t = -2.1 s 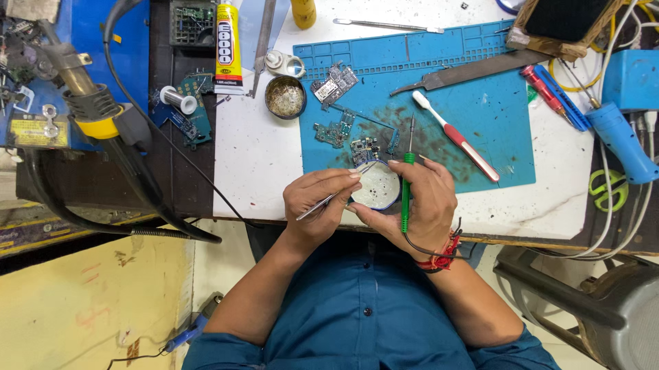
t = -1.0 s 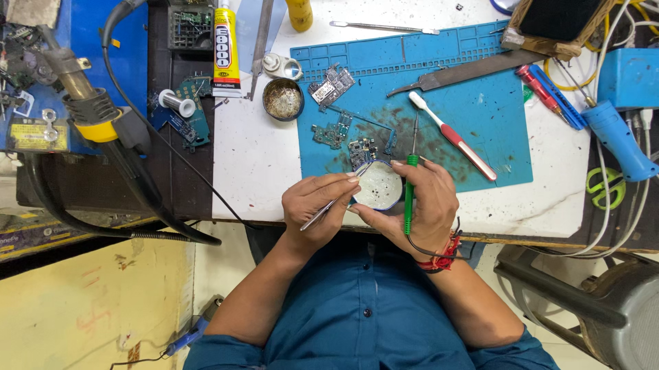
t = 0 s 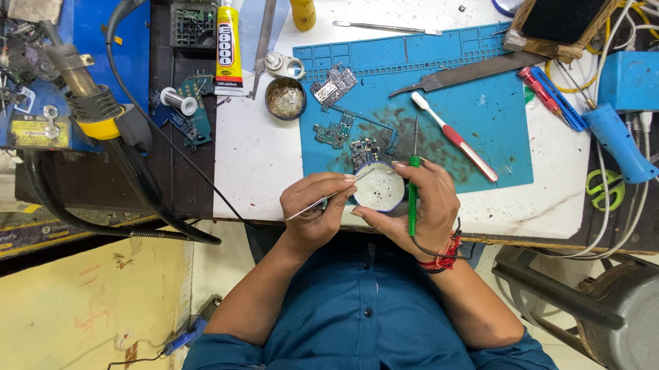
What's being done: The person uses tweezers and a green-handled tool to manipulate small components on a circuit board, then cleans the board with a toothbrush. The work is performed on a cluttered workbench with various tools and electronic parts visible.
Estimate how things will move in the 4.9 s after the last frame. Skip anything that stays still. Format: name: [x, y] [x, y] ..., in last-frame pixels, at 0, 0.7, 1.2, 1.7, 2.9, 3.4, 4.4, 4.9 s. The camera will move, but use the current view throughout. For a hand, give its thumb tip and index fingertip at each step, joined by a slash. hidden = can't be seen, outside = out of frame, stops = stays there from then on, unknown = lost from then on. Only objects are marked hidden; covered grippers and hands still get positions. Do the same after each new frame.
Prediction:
metal tweezers: [331, 195] [336, 205] [337, 205] [319, 194] [319, 188] [326, 189] stops
green-handled soldering iron: [413, 183] [414, 182] [412, 184] [439, 184] [403, 184] [405, 179] [408, 219] [408, 220]
round blue container with white top: [379, 187] [379, 186] [378, 189] [403, 178] [504, 133] stops
right hand: [358, 209]/[399, 167] [359, 207]/[401, 167] [358, 211]/[399, 170] [384, 199]/[429, 162] [378, 196]/[389, 170] [384, 184]/[396, 155] [391, 205]/[399, 201] [391, 205]/[398, 202]

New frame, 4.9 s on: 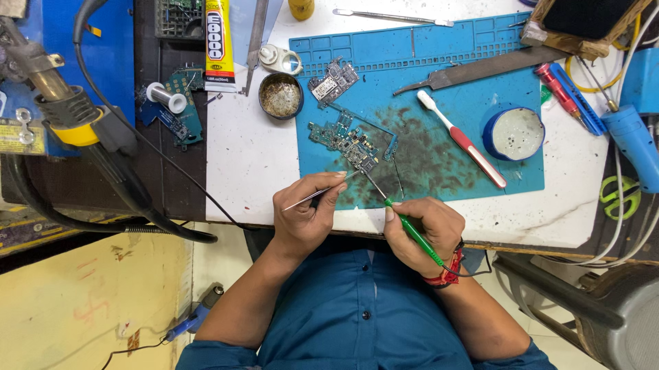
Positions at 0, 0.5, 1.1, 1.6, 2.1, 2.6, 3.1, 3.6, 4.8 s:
metal tweezers: [321, 191] [323, 191] [323, 190] [310, 188] [289, 187] [319, 190] stops
green-handled soldering iron: [408, 225] [407, 224] [405, 224] [408, 208] [379, 173] [437, 205] [395, 189] [416, 225] [408, 223]
small dark circuit board with chips: [358, 151] [358, 151] [358, 151] [358, 151] [350, 168] [360, 167] [361, 166] [354, 164] [355, 164]
left hand: [343, 184]/[343, 178] [343, 185]/[342, 178] [342, 185]/[340, 178] [331, 184]/[329, 175] [312, 184]/[306, 174] [344, 185]/[344, 175] [344, 177]/[341, 168] stops
right hand: [390, 209]/[398, 206] [390, 208]/[399, 205] [391, 210]/[397, 208] [388, 200]/[393, 184] [369, 182]/[360, 151] [431, 203]/[436, 175] [378, 201]/[381, 168] [398, 211]/[408, 206] [390, 211]/[400, 206]

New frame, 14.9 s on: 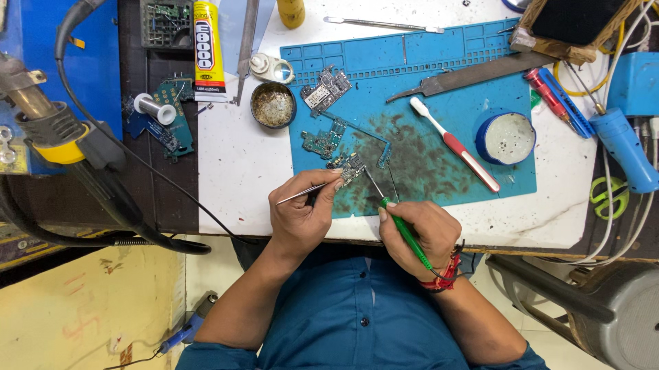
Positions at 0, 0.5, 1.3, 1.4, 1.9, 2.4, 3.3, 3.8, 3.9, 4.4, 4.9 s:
green-handled soldering iron: [399, 223] [400, 222] [399, 223] [399, 225] [400, 224] [399, 225] [408, 223] [416, 219] stops
right hand: [384, 212]/[391, 206] [383, 212]/[391, 206] [383, 213]/[391, 207] [383, 213]/[390, 207] [383, 212]/[391, 207] [383, 213]/[391, 208] [391, 212]/[400, 206] [399, 203]/[407, 203] [398, 203]/[406, 203] stops

